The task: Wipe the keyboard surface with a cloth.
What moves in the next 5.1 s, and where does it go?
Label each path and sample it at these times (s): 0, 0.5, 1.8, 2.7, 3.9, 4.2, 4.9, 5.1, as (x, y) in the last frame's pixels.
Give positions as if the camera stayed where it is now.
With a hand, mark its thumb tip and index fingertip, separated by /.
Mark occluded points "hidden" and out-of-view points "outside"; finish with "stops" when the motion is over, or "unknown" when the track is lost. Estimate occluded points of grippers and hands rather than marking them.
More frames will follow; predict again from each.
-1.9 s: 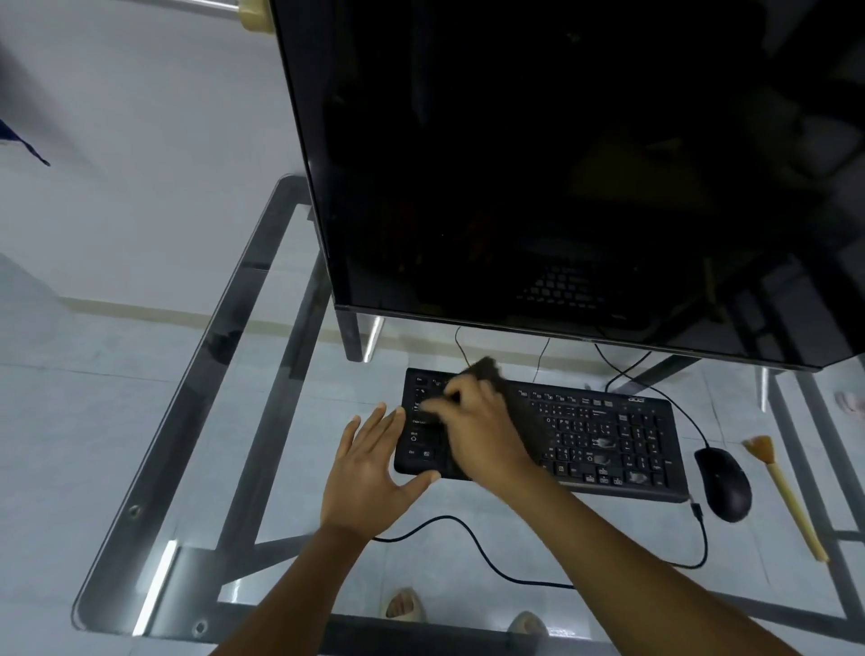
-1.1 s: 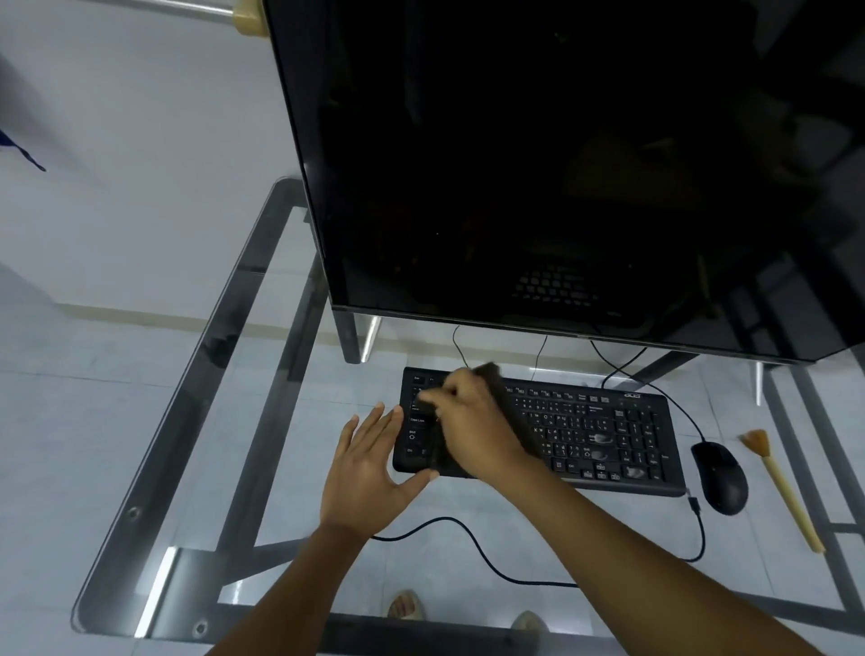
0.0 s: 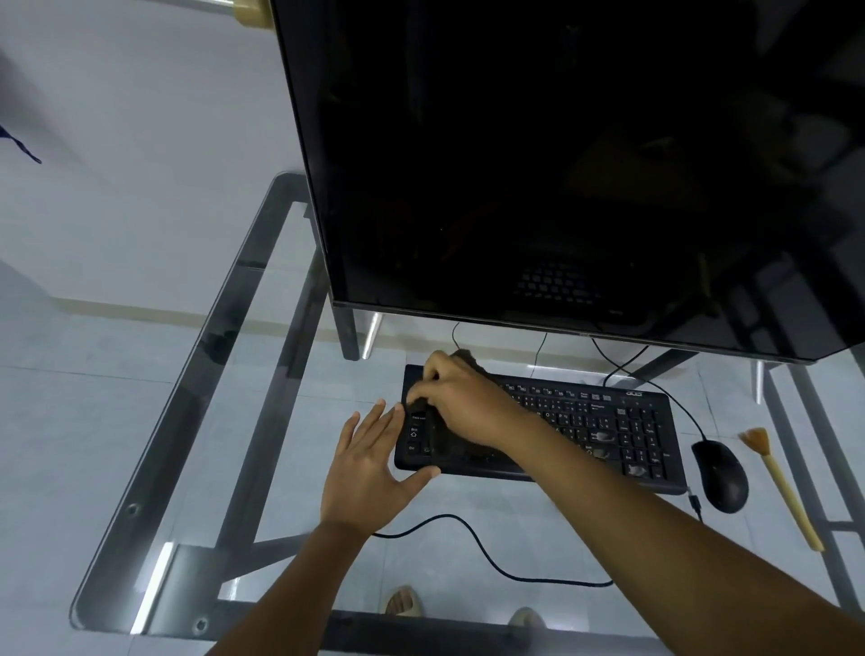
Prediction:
black cleaning cloth: (443, 425) (491, 422) (472, 432) (525, 465) (462, 405) (456, 438) (475, 456) (486, 477)
left hand: (437, 465)/(403, 410) (429, 461)/(400, 411) (446, 428)/(432, 384) (445, 431)/(433, 387) (460, 472)/(397, 372) (457, 470)/(392, 374) (457, 472)/(402, 376) (469, 461)/(428, 382)
right hand: (432, 405)/(412, 396) (439, 441)/(405, 427) (474, 427)/(471, 394) (519, 442)/(501, 415) (441, 397)/(432, 372) (448, 411)/(432, 387) (475, 419)/(453, 401) (474, 449)/(462, 418)

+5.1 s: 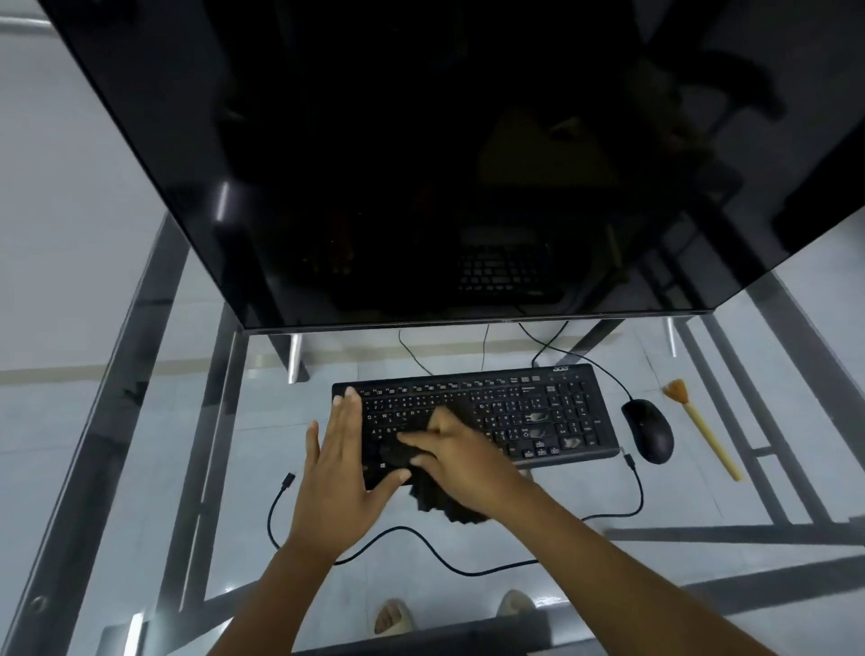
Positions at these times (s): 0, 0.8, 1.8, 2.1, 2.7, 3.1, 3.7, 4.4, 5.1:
black cleaning cloth: (430, 480) (472, 412) (507, 466) (507, 450) (521, 480) (544, 467) (567, 452) (592, 451) (559, 420)
left hand: (409, 469)/(356, 396) (441, 453)/(412, 399) (474, 442)/(450, 393) (475, 444)/(452, 393) (499, 465)/(457, 387) (517, 484)/(482, 394) (517, 479)/(482, 395) (541, 435)/(497, 380) (550, 438)/(510, 386)
right hand: (413, 454)/(398, 426) (460, 401)/(458, 385) (490, 428)/(481, 400) (495, 409)/(488, 381) (508, 453)/(488, 425) (536, 434)/(526, 404) (563, 415)/(550, 387) (589, 409)/(584, 385) (552, 410)/(531, 384)

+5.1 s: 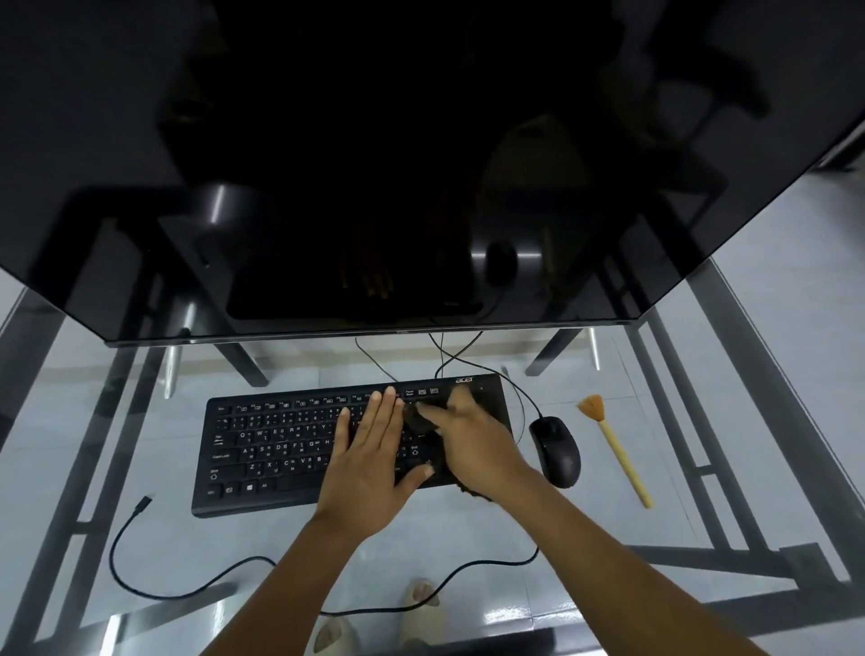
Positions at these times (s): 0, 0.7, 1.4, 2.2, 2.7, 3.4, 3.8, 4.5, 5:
black cleaning cloth: (443, 440) (475, 429) (475, 473) (436, 427) (394, 484) (382, 494) (282, 497) (266, 550) (323, 446)
left hand: (429, 459)/(398, 401) (432, 460)/(398, 400) (429, 462)/(395, 400) (277, 489)/(209, 419) (264, 500)/(204, 429) (265, 497)/(204, 427) (244, 490)/(184, 410) (239, 505)/(170, 422) (246, 495)/(189, 408)
right hand: (436, 428)/(417, 400) (482, 385)/(470, 362) (482, 432)/(464, 404) (437, 379)/(434, 365) (386, 453)/(364, 426) (376, 455)/(359, 427) (241, 452)/(235, 422) (207, 505)/(191, 497) (322, 393)/(318, 366)

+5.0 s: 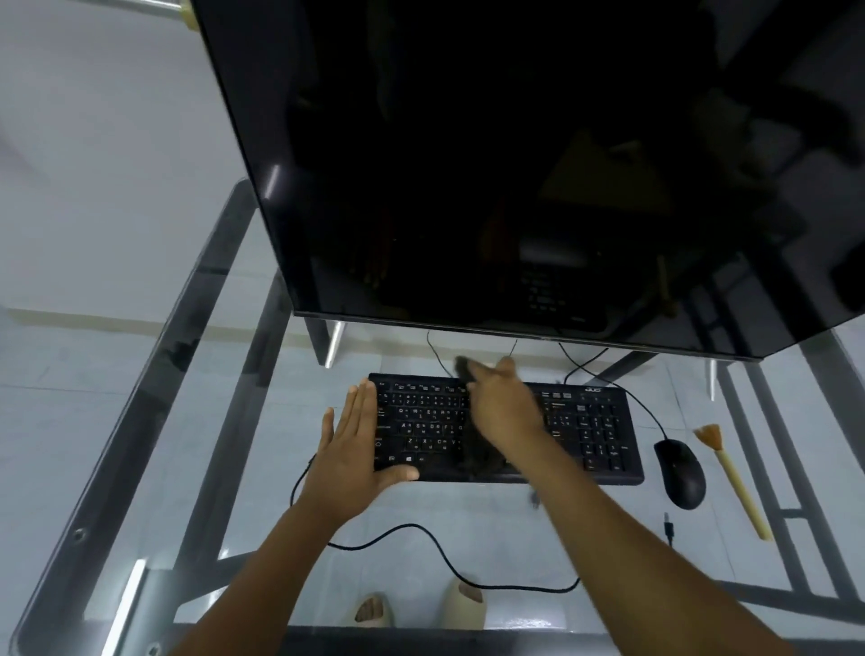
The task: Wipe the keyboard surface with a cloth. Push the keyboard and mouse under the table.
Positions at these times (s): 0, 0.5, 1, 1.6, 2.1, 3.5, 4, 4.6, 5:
black cleaning cloth: (476, 433) (517, 441) (518, 468) (527, 458) (732, 498) (816, 490) (805, 488) stops
left hand: (423, 466)/(371, 380) (429, 465)/(384, 383) (432, 468)/(384, 381) (481, 433)/(445, 369) (704, 489)/(692, 472) (801, 500)/(778, 437) (600, 445)/(573, 394) (426, 441)/(392, 397) (412, 444)/(378, 414)
right hand: (480, 384)/(473, 359) (530, 400)/(521, 373) (516, 429)/(506, 398) (547, 429)/(551, 425) (748, 457)/(750, 448) (796, 481)/(795, 456) (660, 447)/(662, 415) (575, 441)/(592, 408) (616, 444)/(632, 449)

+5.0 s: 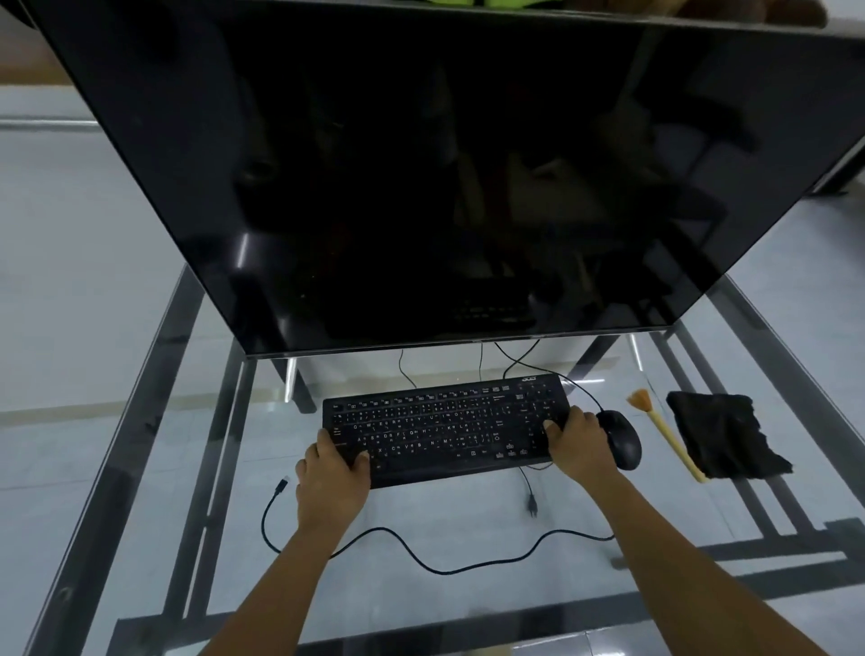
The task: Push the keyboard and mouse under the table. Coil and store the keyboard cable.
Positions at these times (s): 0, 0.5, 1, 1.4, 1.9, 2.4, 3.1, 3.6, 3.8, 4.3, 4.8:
black keyboard: (447, 430) (439, 401) (436, 377) (438, 373) (446, 376) stops
black computer mouse: (620, 438) (620, 438) (620, 438) (620, 438) (587, 402) (575, 367) stops
loose black USB cable: (430, 569) (430, 569) (430, 569) (430, 569) (430, 569) (430, 569) (430, 569) (430, 569) (423, 562) (434, 532) (465, 411)
left hand: (364, 455)/(330, 434) (345, 429)/(342, 403) (353, 390)/(347, 371) (359, 386)/(346, 372) (467, 418)/(451, 379) (470, 416)/(450, 381) (424, 418)/(399, 385) (263, 524)/(292, 499) (248, 569)/(276, 524) (284, 464)/(283, 467) (396, 347)/(419, 346)
right hand: (548, 421)/(566, 424) (549, 390)/(547, 405) (542, 367)/(542, 378) (541, 364)/(542, 373) (583, 414)/(596, 387) (573, 378)/(585, 353) (522, 397)/(530, 365) (339, 478)/(327, 449) (322, 487)/(310, 459) (323, 487)/(315, 465) (430, 313)/(408, 326)

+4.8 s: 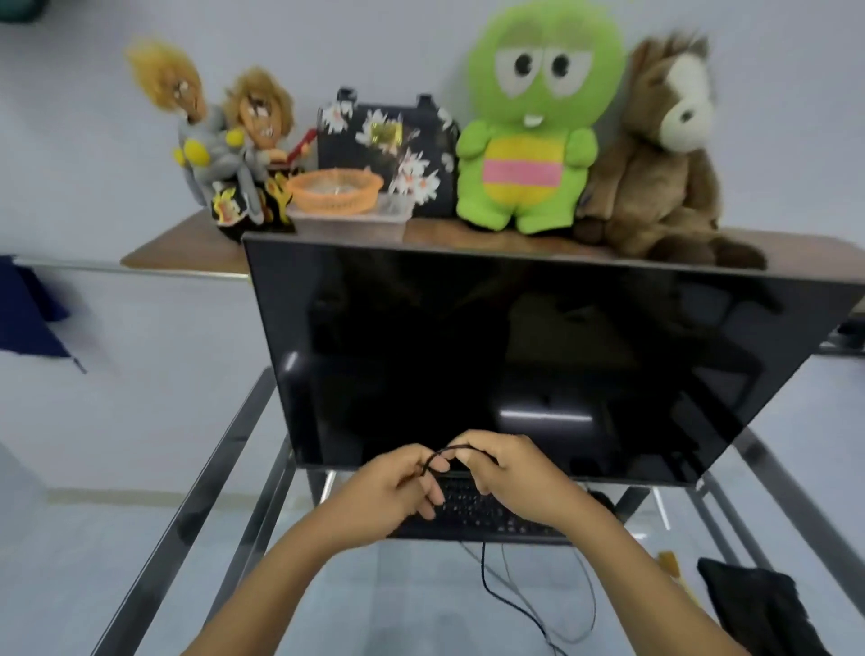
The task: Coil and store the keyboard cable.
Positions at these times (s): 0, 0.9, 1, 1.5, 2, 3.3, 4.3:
loose black USB cable: (482, 541) (548, 326) (533, 317) (593, 326) (495, 267) (499, 350) (548, 455)
left hand: (429, 473)/(448, 474) (562, 182)/(591, 159) (546, 221)/(559, 224) (635, 288)/(693, 377) (519, 248)/(512, 280) (549, 349)/(538, 391) (539, 412)/(548, 441)
right hand: (459, 448)/(441, 457) (561, 358)/(545, 371) (572, 347)/(549, 352) (597, 277)/(570, 295) (529, 334)/(515, 338) (543, 385)/(544, 391) (554, 405)/(533, 426)

